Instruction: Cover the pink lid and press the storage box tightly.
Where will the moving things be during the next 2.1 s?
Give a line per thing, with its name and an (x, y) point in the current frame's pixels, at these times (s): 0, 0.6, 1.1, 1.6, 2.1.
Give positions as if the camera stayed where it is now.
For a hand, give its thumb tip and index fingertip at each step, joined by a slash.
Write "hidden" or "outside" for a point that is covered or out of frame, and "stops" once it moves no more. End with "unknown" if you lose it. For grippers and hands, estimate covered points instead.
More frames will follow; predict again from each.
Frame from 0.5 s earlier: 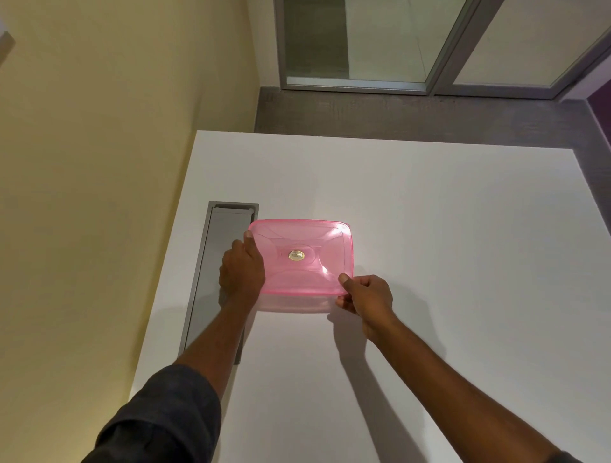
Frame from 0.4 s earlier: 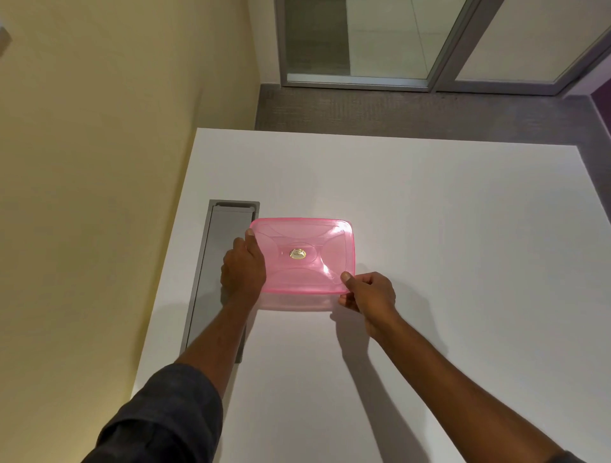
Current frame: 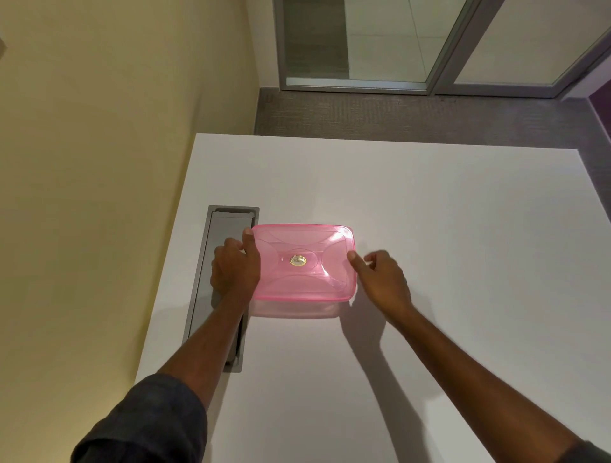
left hand: (245, 229)/(241, 246) (248, 213)/(252, 232) (250, 210)/(253, 232) (277, 252)/(270, 222) (287, 255)/(272, 220)
right hand: (351, 252)/(365, 263) (333, 202)/(343, 229) (336, 206)/(342, 227) (298, 258)/(326, 227) (297, 263)/(327, 224)

